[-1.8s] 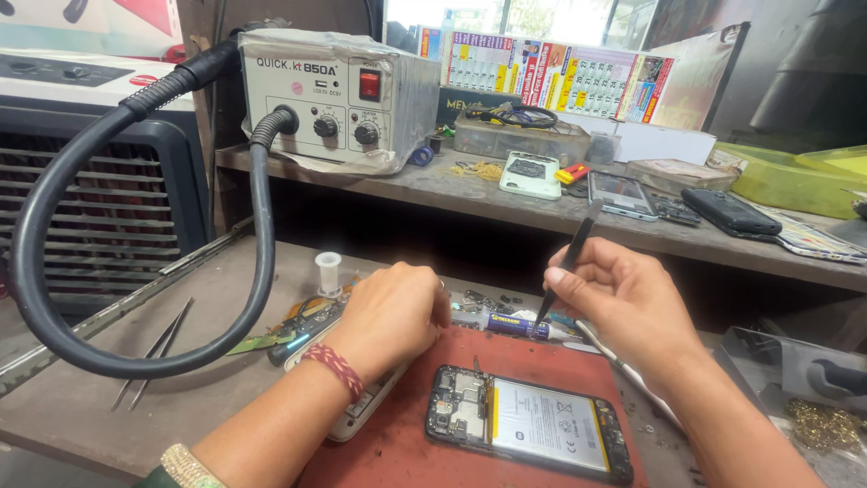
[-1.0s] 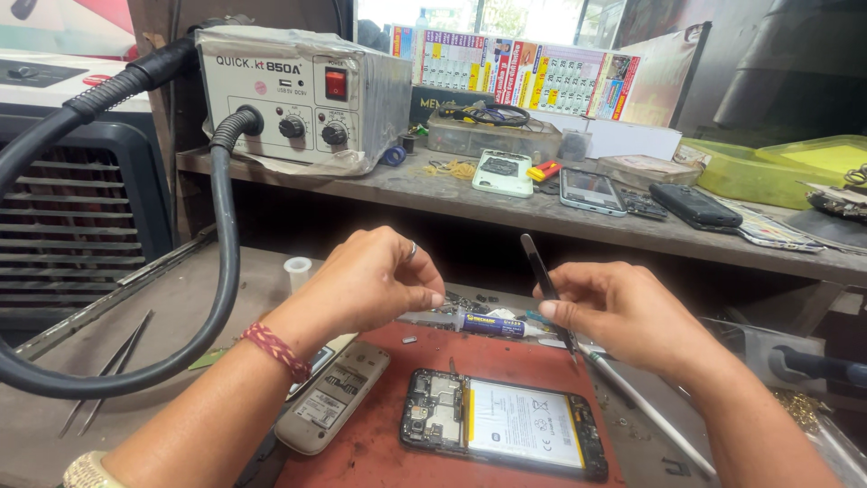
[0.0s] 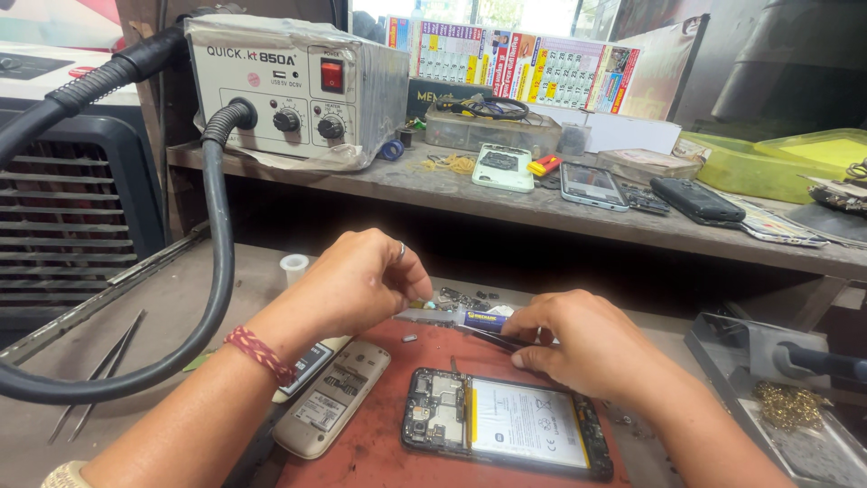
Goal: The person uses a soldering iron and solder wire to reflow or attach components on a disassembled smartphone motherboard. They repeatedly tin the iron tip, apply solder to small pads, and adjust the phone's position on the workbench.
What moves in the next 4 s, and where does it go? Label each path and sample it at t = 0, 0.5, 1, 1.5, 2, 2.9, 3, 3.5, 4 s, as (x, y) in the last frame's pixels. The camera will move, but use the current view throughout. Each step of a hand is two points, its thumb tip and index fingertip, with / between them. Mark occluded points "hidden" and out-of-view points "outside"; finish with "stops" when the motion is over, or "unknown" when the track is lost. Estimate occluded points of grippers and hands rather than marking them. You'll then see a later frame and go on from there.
black tweezers: (499, 339) (492, 352) (460, 354) stops
cream phone back housing: (332, 399) (332, 399) (332, 399) (332, 399) (332, 399) (322, 413) (322, 414) (280, 385) (243, 392)
left hand: (405, 299)/(421, 293) (400, 319)/(410, 308) (395, 327)/(408, 318) (394, 344)/(400, 335) (385, 340)/(400, 329) (366, 396)/(374, 348) (363, 407)/(373, 356) (346, 365)/(349, 331) (303, 356)/(320, 326)
right hand: (516, 366)/(503, 330) (507, 370)/(499, 340) (488, 373)/(465, 362) (479, 382)/(454, 367) (480, 381)/(456, 369) (476, 369)/(463, 352) stops

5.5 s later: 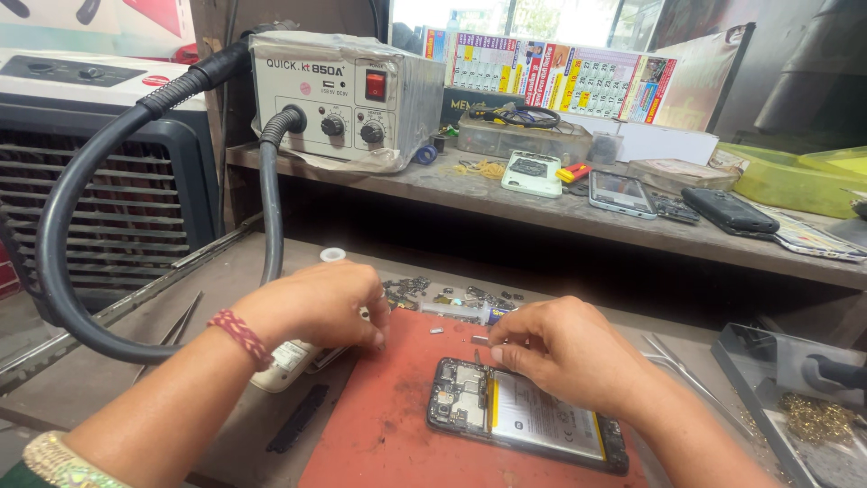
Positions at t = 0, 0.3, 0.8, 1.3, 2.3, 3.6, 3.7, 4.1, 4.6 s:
cream phone back housing: (289, 361) (344, 341) stops
left hand: (374, 346)/(376, 334) (387, 345)/(387, 328) (412, 326)/(428, 322) (478, 380)/(498, 353) (482, 360)/(494, 351) (458, 398)/(469, 373) (454, 393)/(470, 370) (471, 313)/(485, 307) (538, 290)/(554, 291)
right hand: (492, 355)/(488, 337) (496, 353)/(493, 336) (519, 344)/(510, 330) (552, 362)/(549, 356) (556, 362)/(542, 350) (521, 392)/(493, 384) (521, 392)/(496, 383) (561, 321)/(542, 303) (607, 322)/(597, 308)

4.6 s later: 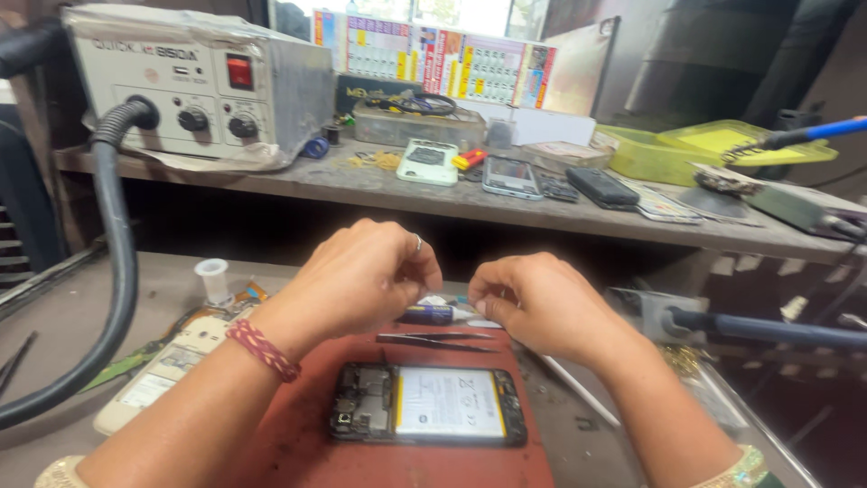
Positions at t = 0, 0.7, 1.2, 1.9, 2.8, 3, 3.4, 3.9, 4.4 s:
dark blue soldering iron: (765, 329) (765, 329) (825, 324) (839, 333) (795, 342) (798, 342) (796, 336) outside (854, 349)
left hand: (413, 287)/(431, 285) (577, 370)/(566, 359) (579, 374)/(568, 354) (613, 383)/(600, 362) (623, 398)/(608, 378) (619, 402)/(603, 378) (611, 401)/(599, 376) (614, 380)/(684, 400) (662, 445)/(732, 440)
right hand: (485, 309)/(477, 296) (733, 401)/(739, 406) (817, 347)/(815, 335) (835, 351)/(852, 344) (775, 358)/(793, 353) (784, 357)/(802, 357) (784, 349)/(797, 344) outside (848, 351)/outside

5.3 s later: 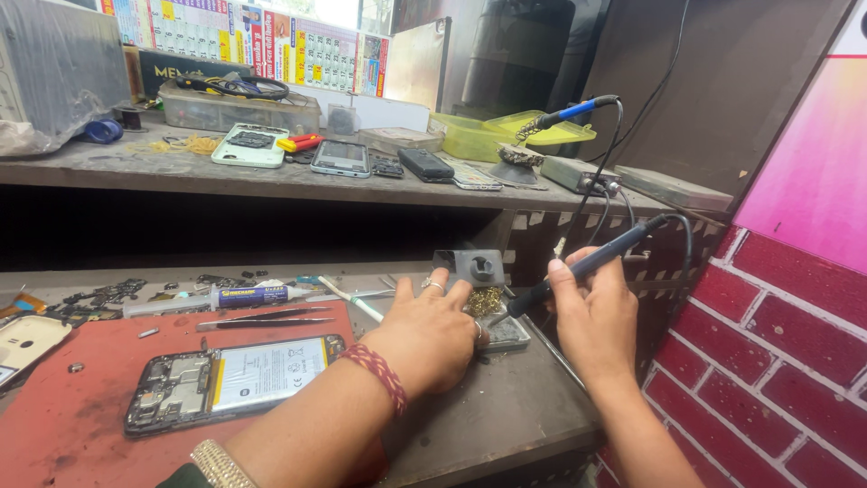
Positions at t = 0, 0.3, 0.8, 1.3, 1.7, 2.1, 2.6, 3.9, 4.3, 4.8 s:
dark blue soldering iron: (580, 268) (582, 273) (591, 261) (562, 257) (566, 247) (564, 235) (541, 239) (156, 187) (179, 200) (172, 221)
left hand: (452, 351)/(485, 344) (453, 356)/(487, 344) (453, 355)/(486, 342) (437, 337)/(464, 322) (418, 326)/(459, 296) (374, 294)/(416, 269) (354, 269)/(398, 244) outside outside outside
right hand: (556, 264)/(570, 265) (559, 265)/(573, 268) (566, 252)/(579, 253) (531, 252)/(547, 252) (541, 238)/(557, 239) (548, 220)/(561, 220) (545, 220)/(540, 225) (143, 164)/(151, 175) (162, 183)/(168, 191) (155, 206)/(162, 215)

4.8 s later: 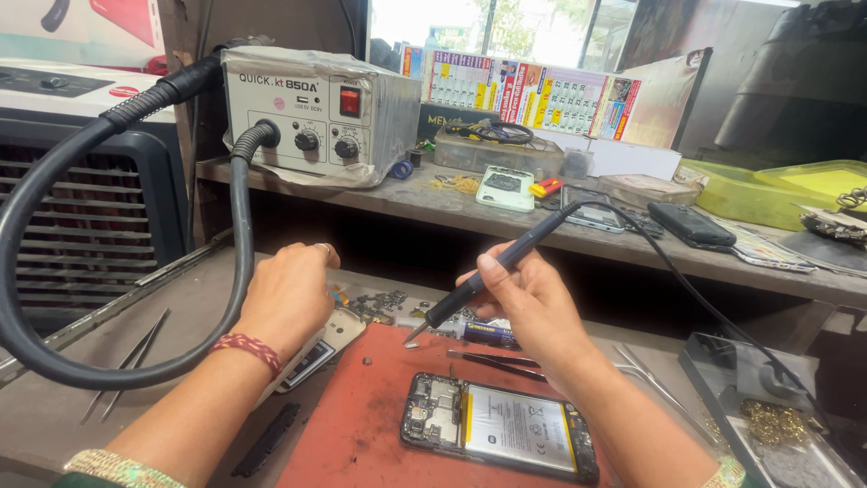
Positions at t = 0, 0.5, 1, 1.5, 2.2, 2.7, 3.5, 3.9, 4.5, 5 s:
dark blue soldering iron: (490, 271) (492, 271) (506, 259) (505, 267) (506, 269) (504, 270) stops
white solder wire spool: (323, 271) (331, 262) (377, 305) (388, 312) (394, 325) (391, 323) stops
left hand: (315, 295)/(330, 263) (321, 278)/(338, 254) (376, 306)/(397, 276) (402, 336)/(408, 280) (402, 336)/(418, 291) (395, 338)/(411, 293) (396, 336)/(412, 292) (401, 335)/(412, 293) (393, 335)/(399, 295) (392, 334)/(400, 293)
right hand: (486, 258)/(479, 262) (487, 257)/(478, 263) (509, 240)/(498, 248) (501, 252)/(494, 258) (502, 252)/(496, 259) (501, 255)/(495, 262) (496, 256)/(492, 261) (499, 254)/(493, 259) (494, 259)/(490, 268) (489, 260)/(486, 267)

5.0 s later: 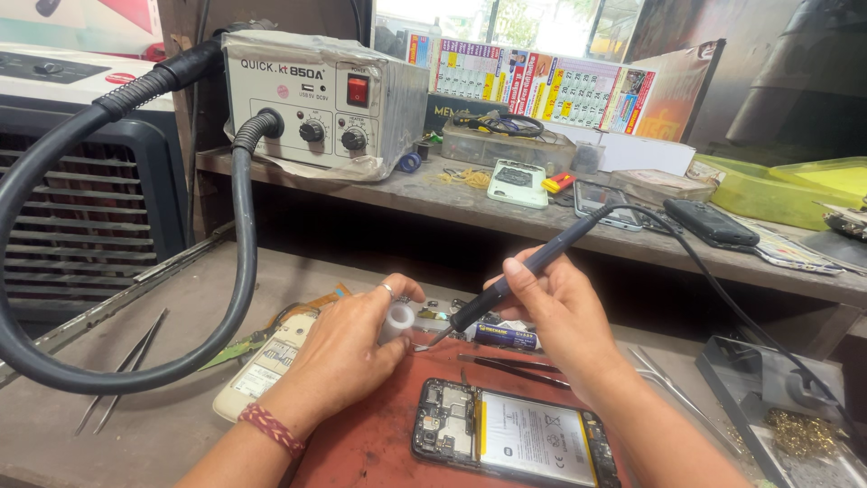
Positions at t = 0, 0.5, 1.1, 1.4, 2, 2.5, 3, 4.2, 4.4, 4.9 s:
dark blue soldering iron: (520, 274) (516, 274) (519, 273) (521, 273) (523, 271) (527, 268) (538, 268) (533, 280) (530, 279) (509, 289)
left hand: (406, 340)/(415, 296) (407, 341)/(412, 300) (403, 343)/(413, 300) (406, 343)/(414, 300) (406, 343)/(415, 299) (401, 336)/(408, 288) (431, 334)/(416, 299) (425, 356)/(449, 343) (422, 368)/(449, 357) (415, 374)/(446, 357)
right hand: (512, 262)/(506, 268) (513, 261)/(507, 268) (513, 263)/(508, 269) (516, 261)/(510, 266) (516, 260)/(512, 267) (517, 256)/(512, 263) (534, 250)/(524, 256) (531, 253)/(526, 274) (525, 258)/(520, 278) (507, 265)/(501, 281)

